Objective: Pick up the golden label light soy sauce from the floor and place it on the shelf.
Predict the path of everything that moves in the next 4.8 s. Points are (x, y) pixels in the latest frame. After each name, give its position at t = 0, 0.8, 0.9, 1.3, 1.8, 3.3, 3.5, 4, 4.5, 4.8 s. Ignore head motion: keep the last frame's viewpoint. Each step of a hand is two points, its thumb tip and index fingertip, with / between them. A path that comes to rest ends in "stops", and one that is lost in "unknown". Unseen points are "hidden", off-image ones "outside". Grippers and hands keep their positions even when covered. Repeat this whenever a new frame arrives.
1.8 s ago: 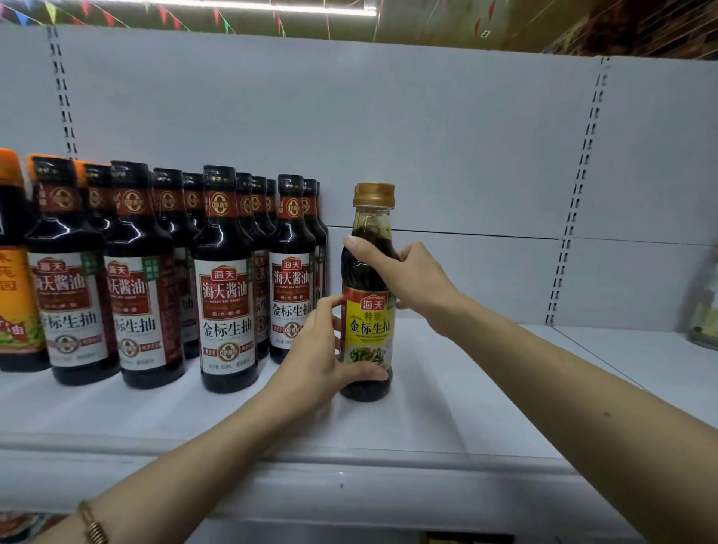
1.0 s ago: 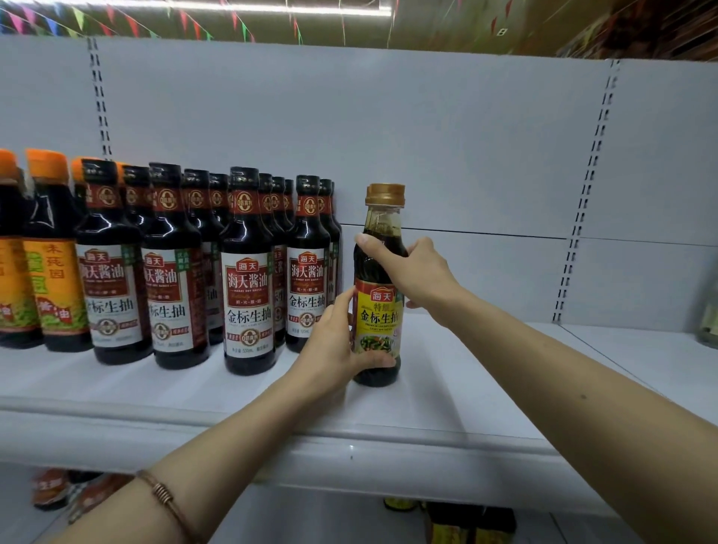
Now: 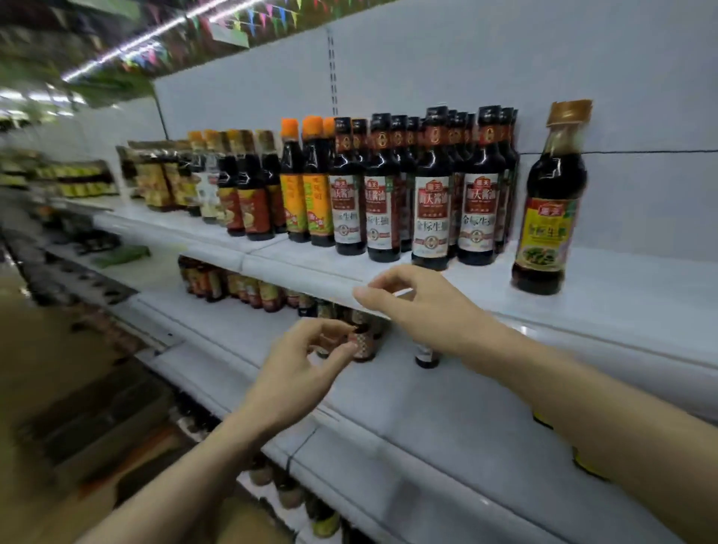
gold-capped soy sauce bottle with yellow label: hidden hidden hidden hidden hidden (168, 439) (168, 439) (176, 449) (164, 440) (145, 416)
left hand: (354, 344)/(358, 336) outside outside outside outside (134, 428)/(140, 427) (139, 441)/(144, 440) (145, 454)/(151, 452) (147, 448)/(158, 440) (137, 429)/(155, 413)
right hand: (352, 281)/(365, 288) outside outside outside outside (152, 420)/(159, 421) (159, 439)/(173, 433) (175, 448)/(187, 438) (165, 439)/(172, 434) (143, 410)/(154, 403)

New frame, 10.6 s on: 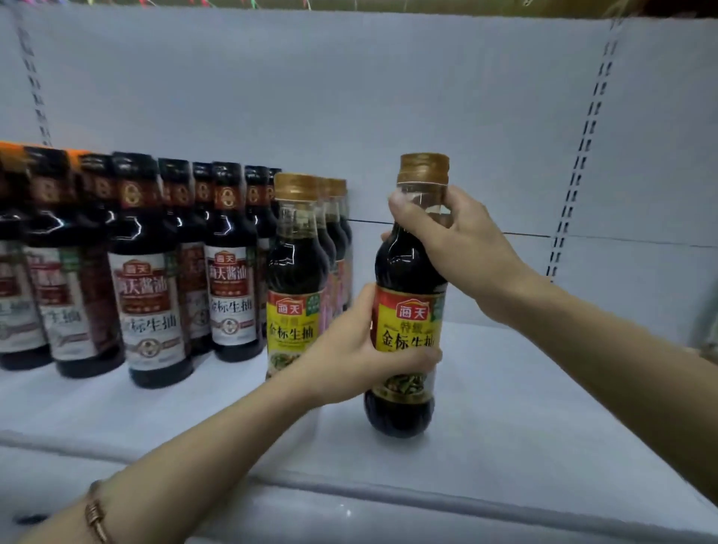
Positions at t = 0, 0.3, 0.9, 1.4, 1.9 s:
gold-capped soy sauce bottle with yellow label: (408, 298) (344, 316) (263, 330) (255, 327) (253, 326)
left hand: (439, 356)/(417, 290) (369, 388)/(357, 310) (279, 418)/(279, 304) (276, 401)/(270, 300) (252, 431)/(270, 343)
right hand: (388, 190)/(395, 201) (317, 193)/(331, 200) (229, 227)/(255, 220) (220, 235)/(267, 218) (223, 230)/(262, 220)

